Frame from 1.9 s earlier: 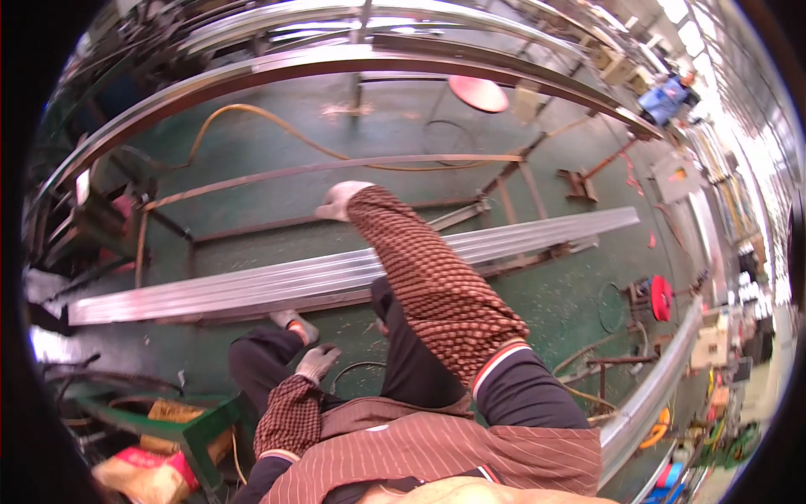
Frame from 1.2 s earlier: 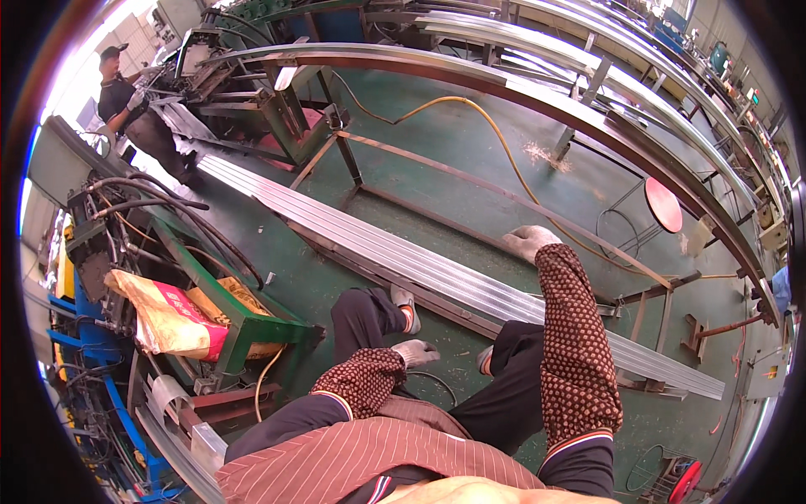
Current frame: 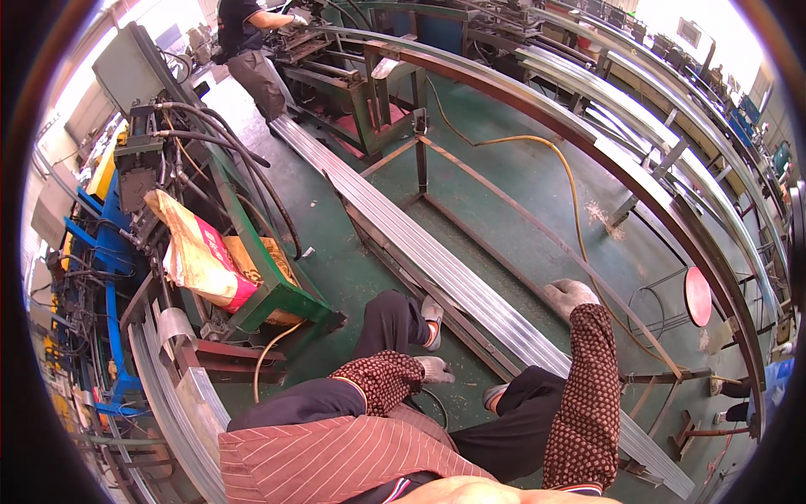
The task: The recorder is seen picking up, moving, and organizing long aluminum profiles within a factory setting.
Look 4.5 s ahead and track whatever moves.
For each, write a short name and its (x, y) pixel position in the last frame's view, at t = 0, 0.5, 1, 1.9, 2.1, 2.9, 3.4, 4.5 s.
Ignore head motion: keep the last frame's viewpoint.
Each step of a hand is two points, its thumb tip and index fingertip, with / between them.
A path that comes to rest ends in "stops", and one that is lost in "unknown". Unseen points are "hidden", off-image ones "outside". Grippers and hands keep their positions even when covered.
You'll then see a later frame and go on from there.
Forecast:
right hand: (548, 288)/(554, 287) (469, 305)/(483, 296) (417, 349)/(429, 331) (421, 349)/(429, 329) (421, 350)/(430, 329) (424, 347)/(432, 327) (424, 347)/(431, 326) (417, 345)/(427, 326)

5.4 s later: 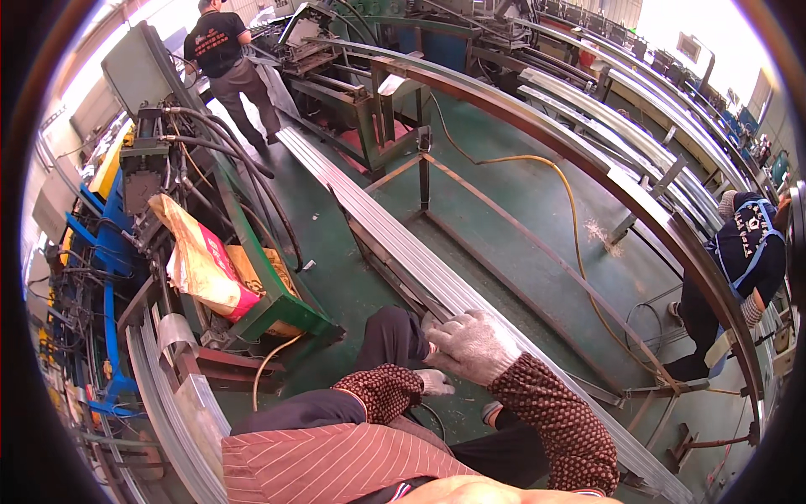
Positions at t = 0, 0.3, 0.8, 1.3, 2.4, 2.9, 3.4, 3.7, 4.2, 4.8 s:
right hand: (432, 361)/(438, 341) (431, 361)/(437, 341) (414, 357)/(432, 343) (431, 363)/(447, 348) (558, 300)/(564, 301) (534, 304)/(542, 300) (535, 315)/(543, 312) (536, 311)/(543, 308) (535, 313)/(542, 311) (538, 307)/(548, 305)

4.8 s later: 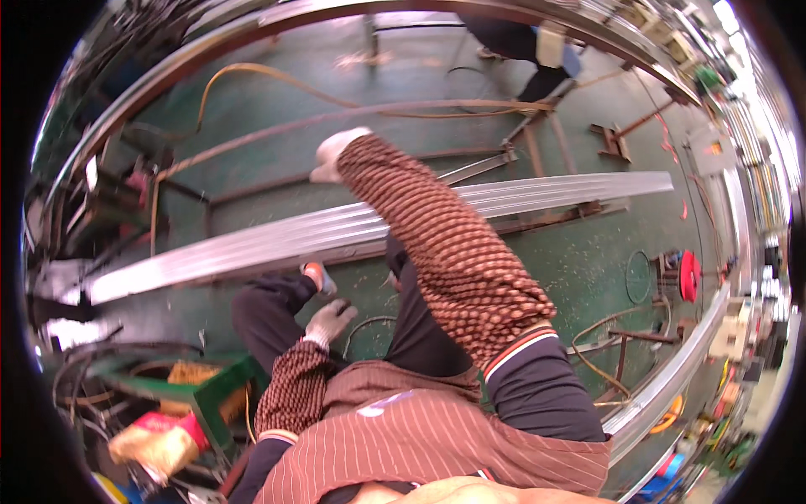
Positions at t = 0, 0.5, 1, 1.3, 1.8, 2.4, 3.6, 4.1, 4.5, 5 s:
right hand: (317, 178)/(332, 163) (315, 170)/(335, 158) (328, 166)/(345, 156) (323, 170)/(339, 159) (324, 174)/(340, 163) (317, 181)/(334, 174) (305, 181)/(322, 171) (316, 186)/(326, 171) (315, 187)/(325, 171) unknown

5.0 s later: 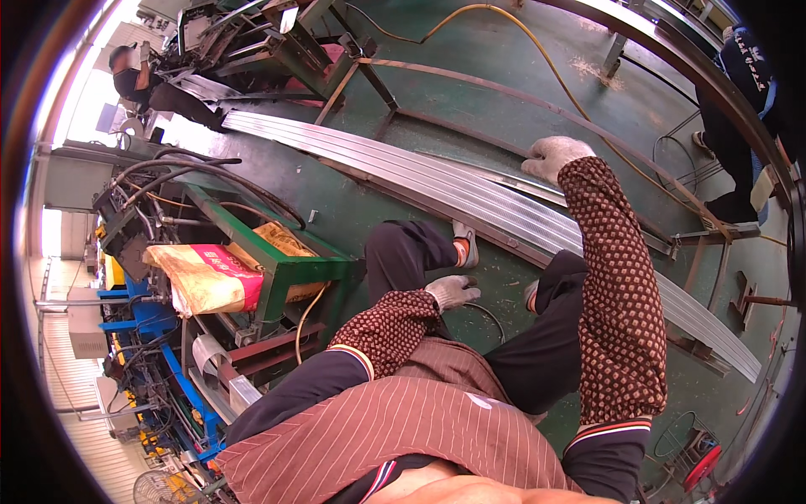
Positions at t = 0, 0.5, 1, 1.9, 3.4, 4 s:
left hand: (478, 293)/(475, 281) (477, 293)/(474, 281) (466, 288)/(463, 276) (469, 288)/(464, 277) (484, 285)/(481, 272) (488, 279)/(486, 267)

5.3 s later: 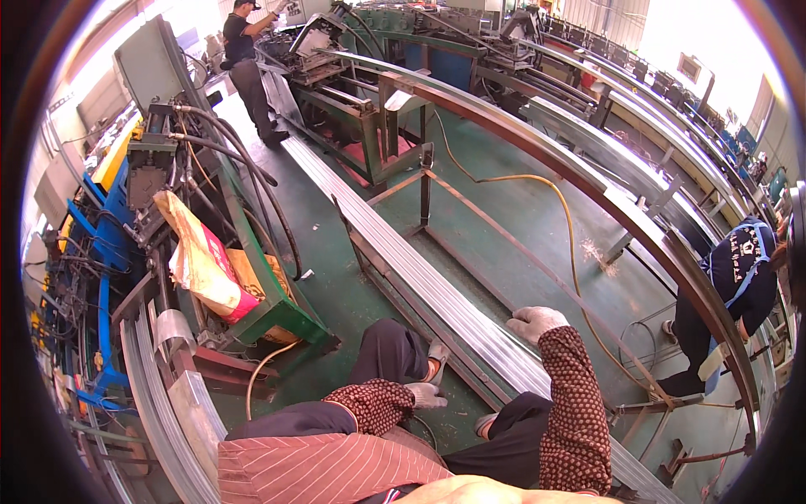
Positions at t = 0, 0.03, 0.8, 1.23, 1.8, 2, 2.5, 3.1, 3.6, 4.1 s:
left hand: (446, 403)/(437, 395) (446, 402)/(437, 395) (445, 402)/(439, 396) (446, 403)/(442, 397) (445, 403)/(442, 396) (447, 402)/(444, 397) (451, 404)/(446, 397) (436, 392)/(435, 387) stops

